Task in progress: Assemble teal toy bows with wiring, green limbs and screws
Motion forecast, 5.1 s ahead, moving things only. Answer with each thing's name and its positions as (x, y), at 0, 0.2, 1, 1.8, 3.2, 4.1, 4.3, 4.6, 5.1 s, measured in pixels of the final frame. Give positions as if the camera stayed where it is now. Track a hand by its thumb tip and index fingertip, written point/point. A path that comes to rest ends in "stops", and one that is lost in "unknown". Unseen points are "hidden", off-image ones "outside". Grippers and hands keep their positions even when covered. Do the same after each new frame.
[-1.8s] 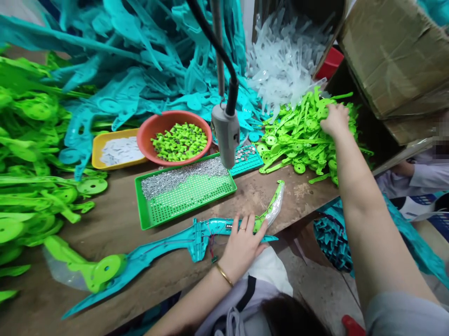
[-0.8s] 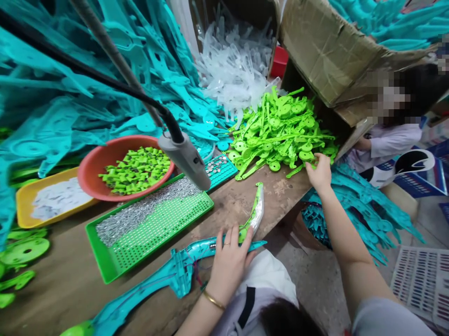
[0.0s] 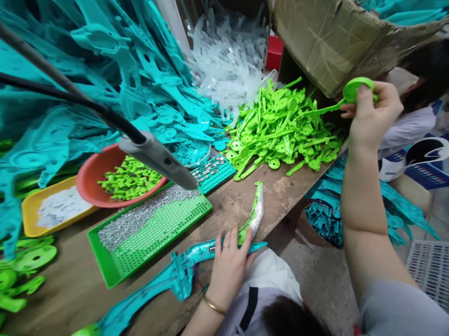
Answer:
green limb cover with round disc end: (340, 103) (316, 130) (248, 209) (248, 210) (264, 199) (248, 176) (243, 178) (246, 179) (250, 214)
left hand: (252, 251)/(251, 230) (263, 250)/(254, 226) (238, 242)/(242, 231) (239, 240)/(242, 230) (231, 244)/(233, 246) (231, 243)/(237, 241) stops

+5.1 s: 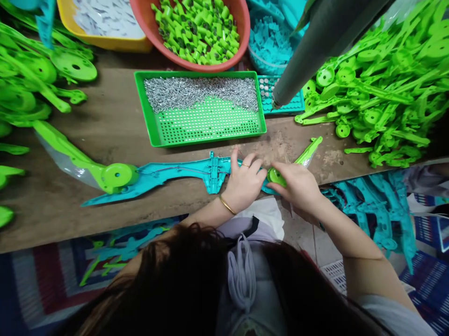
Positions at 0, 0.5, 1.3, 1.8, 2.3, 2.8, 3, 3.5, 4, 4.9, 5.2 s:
green limb cover with round disc end: (297, 161) (297, 163) (298, 162) (311, 164) (303, 165) (298, 162) (300, 162) (296, 163) stops
left hand: (266, 176)/(266, 175) (265, 175)/(267, 176) (265, 175)/(269, 173) (265, 175)/(269, 173) (265, 175)/(270, 172) (265, 176)/(274, 169) (266, 181)/(280, 177) (266, 184)/(276, 178) (269, 193)/(274, 179) (266, 190)/(274, 179) (266, 189)/(274, 178)
right hand: (269, 184)/(270, 165) (269, 182)/(271, 160) (278, 191)/(272, 165) (285, 190)/(288, 159) (277, 192)/(278, 161) (274, 193)/(275, 162) (271, 192)/(272, 162) (317, 142)/(316, 138) (312, 143)/(313, 137) stops

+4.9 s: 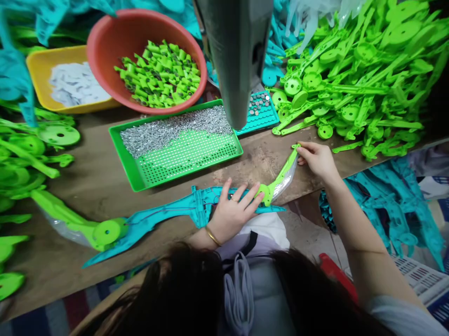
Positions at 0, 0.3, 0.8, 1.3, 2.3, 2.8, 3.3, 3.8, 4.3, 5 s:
teal toy bow body with a green limb attached: (199, 205) (199, 205) (193, 210) (189, 210) (192, 206) (189, 207) stops
green limb half with clear blade: (284, 177) (283, 178) (290, 182) (302, 175) (297, 175) (298, 176) (300, 174) (300, 175) (298, 177) (295, 178)
green limb cover with round disc end: (281, 174) (281, 174) (289, 177) (303, 170) (298, 171) (299, 172) (302, 171) (302, 171) (300, 173) (297, 174)
left hand: (257, 209)/(263, 197) (257, 208)/(263, 195) (276, 211)/(270, 196) (303, 181)/(297, 185) (294, 187)/(287, 189) (293, 189)/(285, 190) (292, 189)/(284, 192) (291, 191)/(282, 193) (293, 192)/(285, 190) (287, 193)/(278, 192)
right hand: (295, 147)/(295, 143) (296, 148)/(297, 146) (311, 151)/(319, 143) (322, 159)/(330, 146) (302, 167)/(298, 162) (292, 179)/(291, 175) (296, 178)/(292, 173) (316, 162)/(307, 158) (319, 157)/(314, 154) (296, 175)/(293, 169)

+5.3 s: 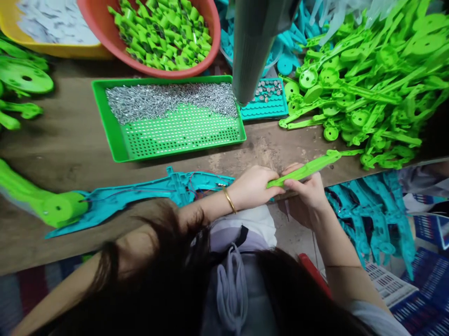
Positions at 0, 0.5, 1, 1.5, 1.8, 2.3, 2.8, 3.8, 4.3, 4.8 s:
teal toy bow body with a green limb attached: (177, 187) (180, 185) (180, 184) (191, 187) (187, 192) stops
green limb half with clear blade: (300, 175) (308, 182) (315, 185) (290, 165) (287, 173) (281, 175) (277, 175) (273, 167) (276, 176) (284, 185)
green limb cover with round disc end: (300, 172) (308, 179) (316, 181) (286, 162) (284, 170) (278, 172) (274, 172) (276, 169) (276, 172) (283, 180)
left hand: (283, 191)/(275, 189) (274, 195)/(267, 189) (267, 195)/(259, 188) (266, 194)/(255, 186) (262, 198)/(255, 191) (256, 199)/(248, 191) (263, 215)/(264, 182) (254, 187)/(253, 169) (255, 198)/(263, 182) (259, 199)/(272, 188)
right hand: (283, 182)/(283, 176) (273, 194)/(278, 188) (268, 196)/(272, 183) (254, 199)/(258, 181) (302, 159)/(290, 167) (284, 169)/(278, 173) (273, 162)/(275, 175) (282, 164)/(280, 171) (277, 169)/(277, 173) (302, 170)/(294, 170)

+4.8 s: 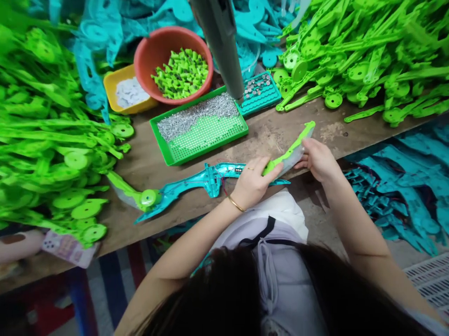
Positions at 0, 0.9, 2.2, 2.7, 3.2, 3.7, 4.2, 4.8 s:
green limb half with clear blade: (289, 158) (286, 148) (275, 145) (274, 148) (275, 146) (280, 146) (279, 147) (277, 144)
green limb cover with round disc end: (287, 153) (283, 149) (273, 149) (271, 151) (272, 148) (277, 149) (276, 149) (273, 142)
left hand: (269, 175)/(279, 164) (274, 179)/(269, 155) (287, 171)/(273, 150) (286, 174)/(274, 137) (285, 166)/(278, 141) (289, 167)/(283, 138) (286, 168)/(281, 141) (280, 163)/(280, 125)
right hand: (300, 137)/(297, 143) (269, 174)/(270, 150) (272, 155)/(269, 141) (277, 167)/(265, 144) (275, 161)/(265, 142) (280, 162)/(271, 141) (275, 166)/(268, 142) (287, 159)/(274, 132)

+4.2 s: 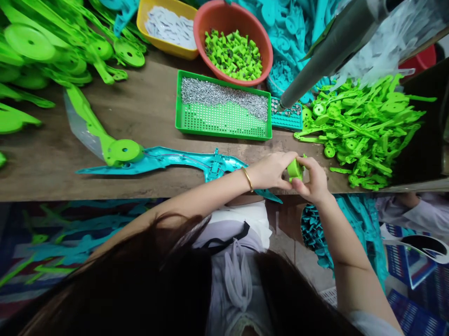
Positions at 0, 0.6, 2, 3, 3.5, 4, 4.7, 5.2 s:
green limb half with clear blade: (297, 168) (302, 166) (297, 164) (301, 168) (300, 168) (297, 160) (296, 157) (297, 155)
green limb cover with round disc end: (294, 168) (298, 163) (292, 166) (301, 170) (299, 170) (294, 162) (292, 160) (292, 158)
left hand: (294, 186)/(299, 164) (302, 181)/(308, 153) (283, 159)/(292, 160) (295, 165)/(304, 175) (295, 166)/(301, 176) (288, 150)/(295, 167) (281, 151)/(290, 166) (276, 145)/(283, 165)
right hand: (290, 181)/(292, 160) (306, 180)/(299, 155) (302, 139)/(300, 133) (280, 217)/(285, 201) (283, 207)/(284, 197) (299, 212)/(288, 202) (275, 181)/(280, 162) (278, 174)/(279, 164)

